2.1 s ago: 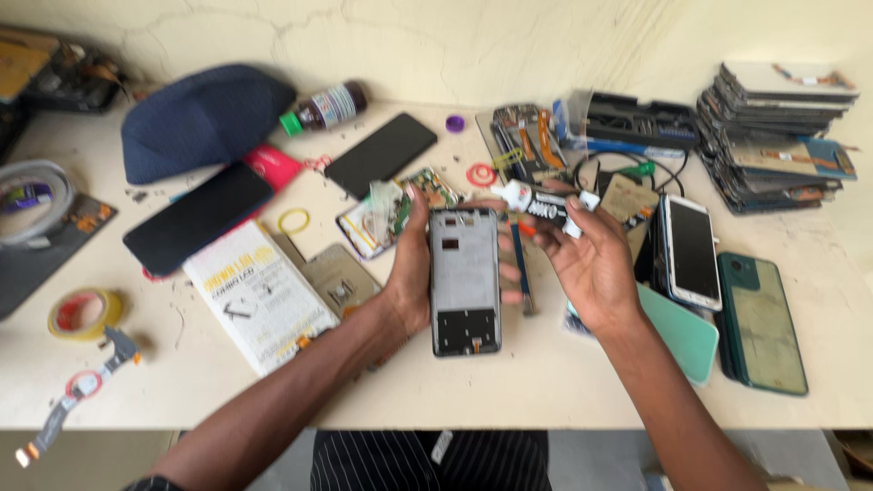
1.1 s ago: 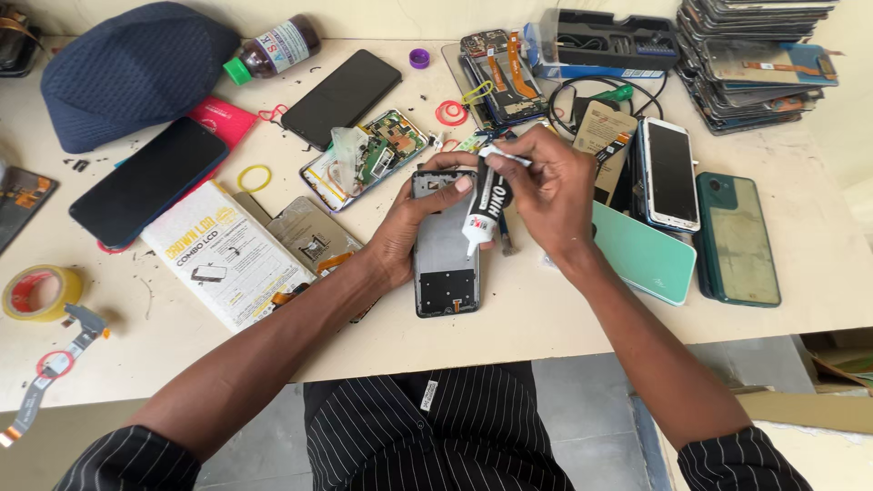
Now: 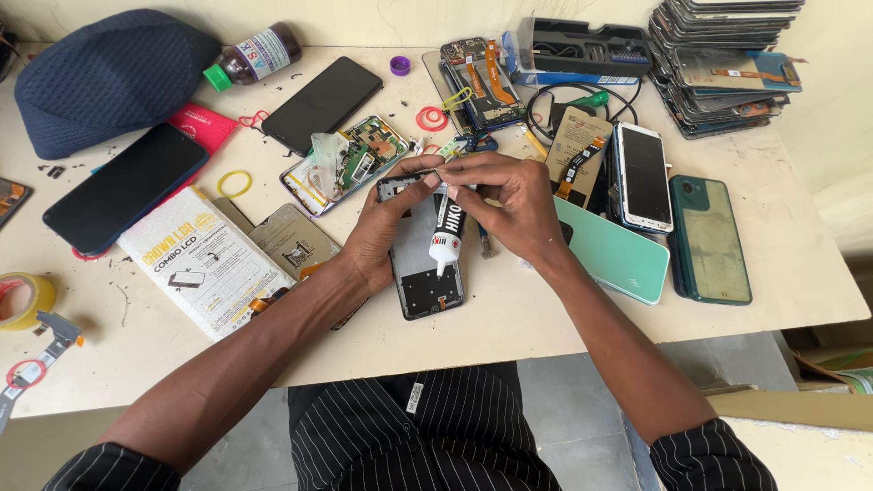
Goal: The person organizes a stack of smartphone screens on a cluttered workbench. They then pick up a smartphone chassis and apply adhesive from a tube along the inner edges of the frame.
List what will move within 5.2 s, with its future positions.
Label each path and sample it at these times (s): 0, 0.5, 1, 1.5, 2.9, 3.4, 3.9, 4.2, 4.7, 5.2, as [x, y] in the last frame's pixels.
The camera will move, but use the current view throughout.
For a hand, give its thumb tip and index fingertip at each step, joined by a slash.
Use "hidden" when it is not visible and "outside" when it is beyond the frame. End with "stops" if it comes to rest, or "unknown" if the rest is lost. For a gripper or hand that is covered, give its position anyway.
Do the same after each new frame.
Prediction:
grey smartphone chassis: [421, 248] [423, 246] [423, 246] [423, 245] [415, 243] [420, 236] [439, 240] stops
black and white HIKO adhesive tube: [449, 221] [446, 221] [447, 221] [444, 220] [448, 218] [468, 168] [448, 184] [445, 190] [437, 186] [433, 189]
left hand: [438, 180]/[441, 165] [432, 182]/[437, 167] [430, 186]/[439, 166] [431, 186]/[432, 168] [437, 184]/[427, 160] [362, 148]/[430, 151] [381, 163]/[436, 152] [381, 166]/[434, 155] [375, 167]/[432, 158] [373, 169]/[429, 164]
right hand: [454, 192]/[446, 173] [449, 193]/[446, 179] [448, 194]/[445, 179] [454, 193]/[451, 179] [456, 193]/[451, 171] [492, 161]/[484, 132] [460, 186]/[445, 161] [454, 189]/[443, 165] [444, 185]/[434, 163] [441, 189]/[431, 166]

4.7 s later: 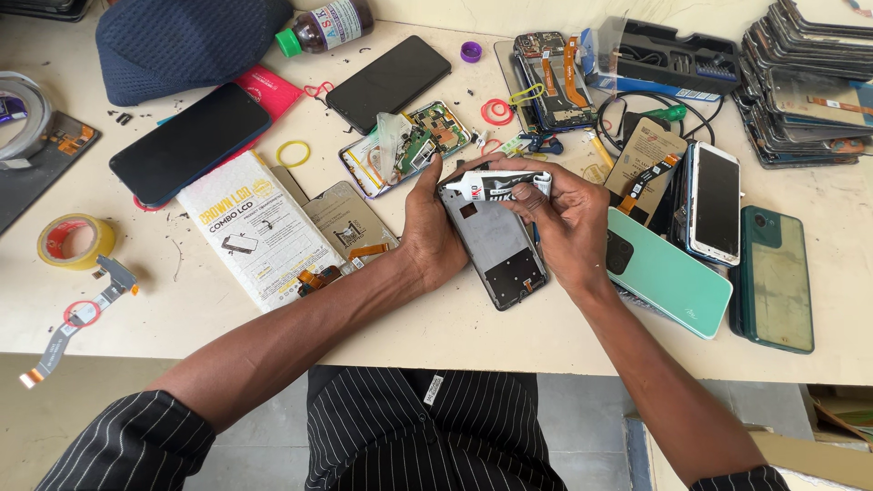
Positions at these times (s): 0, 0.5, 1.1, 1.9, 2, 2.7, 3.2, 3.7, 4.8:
grey smartphone chassis: [495, 241] [494, 243] [494, 244] [479, 239] [477, 238] [473, 244] [475, 245] [476, 246] [482, 258]
black and white HIKO adhesive tube: [502, 185] [498, 188] [498, 188] [535, 165] [543, 162] [540, 164] [528, 176] [525, 178] [541, 169]
left hand: [435, 157]/[496, 155] [433, 158]/[490, 161] [433, 158]/[490, 162] [463, 151]/[486, 146] [476, 161]/[485, 147] [475, 163]/[479, 162] [469, 174]/[469, 172] [470, 174]/[468, 172] [482, 176]/[483, 179]
right hand: [511, 185]/[502, 161] [506, 188]/[498, 163] [508, 186]/[498, 165] [546, 162]/[538, 144] [557, 158]/[547, 139] [551, 159]/[544, 141] [534, 174]/[532, 150] [528, 176]/[532, 152] [562, 154]/[543, 147]

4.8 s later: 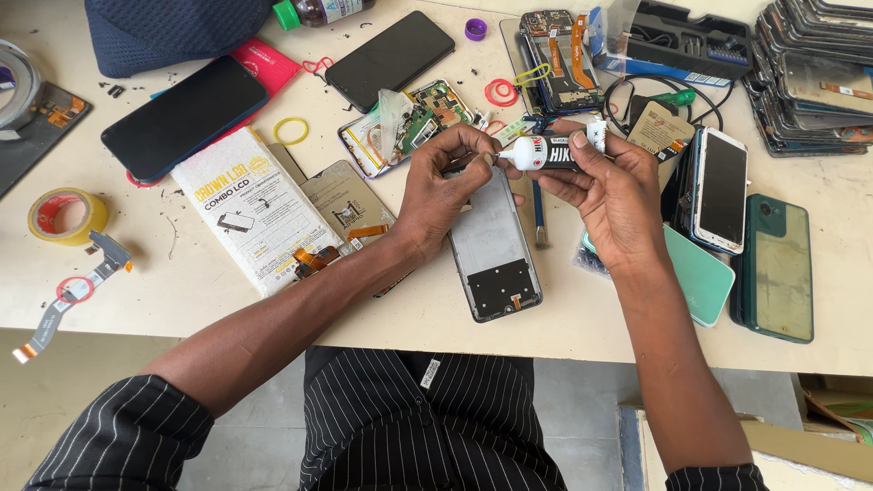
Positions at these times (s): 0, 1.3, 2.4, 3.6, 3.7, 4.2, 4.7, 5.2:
left hand: [493, 157]/[494, 160] [503, 161]/[500, 157] [488, 153]/[488, 147] [483, 162]/[483, 154] [481, 163]/[482, 156] [480, 161]/[482, 159] [468, 151]/[473, 140] [498, 160]/[505, 146]

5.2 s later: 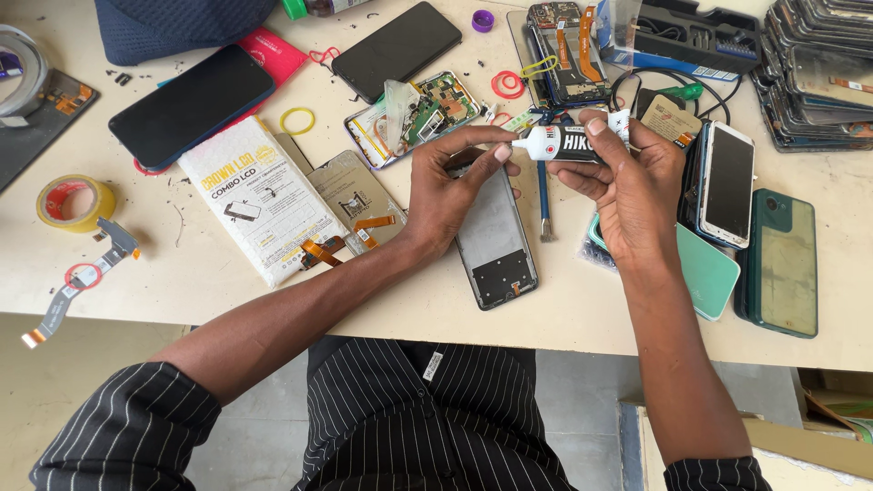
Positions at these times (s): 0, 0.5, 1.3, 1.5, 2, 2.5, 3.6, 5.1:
grey smartphone chassis: [491, 232] [496, 234] [494, 239] [498, 235] [501, 209] [511, 209] [511, 225] [511, 228]
black and white HIKO adhesive tube: [573, 142] [576, 146] [571, 135] [573, 142] [528, 145] [532, 150] [522, 174] [523, 174]
left hand: [508, 154]/[515, 140] [515, 155]/[511, 153] [499, 135]/[506, 146] [443, 111]/[494, 114] [437, 119]/[486, 132] [447, 131]/[511, 139] [464, 140]/[517, 144] [467, 141]/[518, 143]
right hand: [595, 125]/[580, 118] [599, 127]/[585, 117] [594, 127]/[594, 110] [599, 135]/[593, 123] [544, 152]/[529, 128] [547, 153]/[537, 121] [541, 177]/[523, 148] [549, 180]/[527, 150]

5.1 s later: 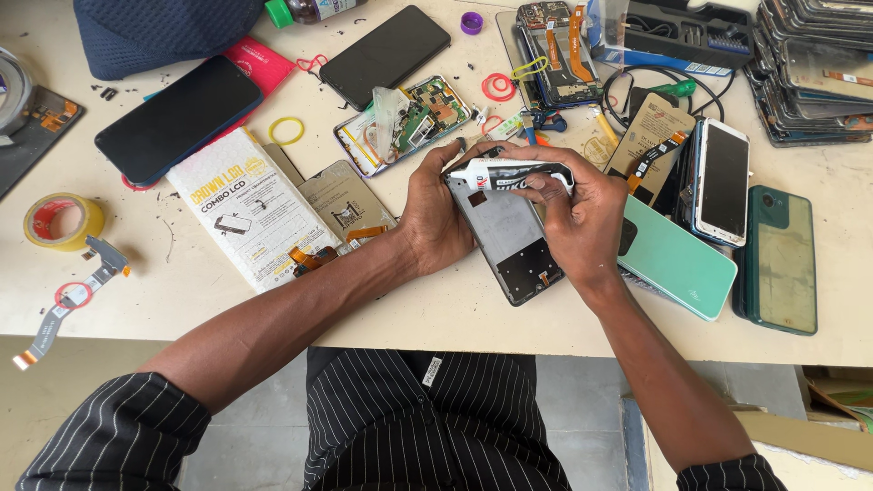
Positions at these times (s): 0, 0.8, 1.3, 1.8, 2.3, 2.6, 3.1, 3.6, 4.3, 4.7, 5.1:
black and white HIKO adhesive tube: [513, 175] [514, 176] [518, 174] [517, 173] [521, 172] [522, 171] [523, 171] [524, 171] [534, 167] stops
right hand: [539, 180]/[516, 151] [540, 178]/[517, 151] [545, 182]/[520, 151] [549, 185]/[520, 150] [551, 182]/[524, 150] [551, 181]/[524, 149] [557, 185]/[527, 147] [559, 183]/[529, 147] [566, 182]/[537, 143] stops

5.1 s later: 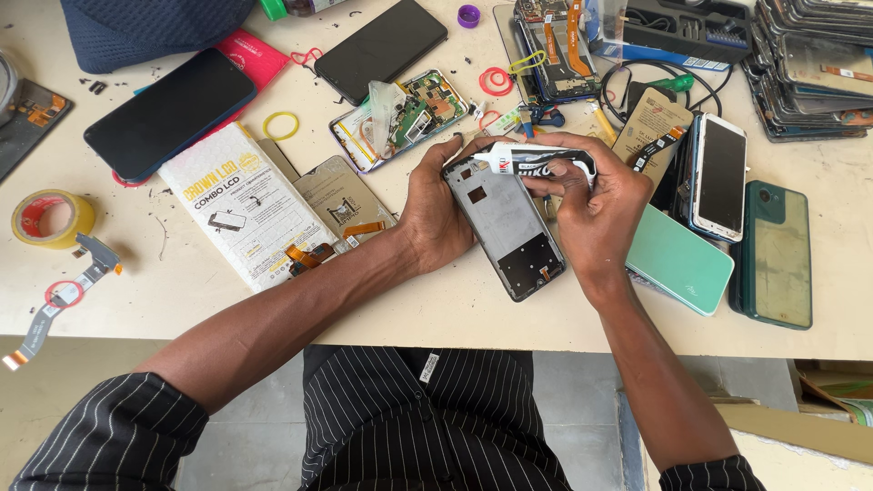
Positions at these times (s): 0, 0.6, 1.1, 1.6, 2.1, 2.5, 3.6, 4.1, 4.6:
black and white HIKO adhesive tube: [536, 161] [537, 160] [542, 158] [548, 155] [548, 156] [548, 156] [554, 153] [552, 154] [559, 153]
right hand: [570, 179]/[542, 136] [571, 175]/[543, 136] [572, 171]/[549, 135] [577, 171]/[553, 134] [576, 169]/[551, 133] [580, 172]/[553, 133] [584, 171]/[556, 129] [588, 174]/[558, 129] [595, 174]/[566, 129]

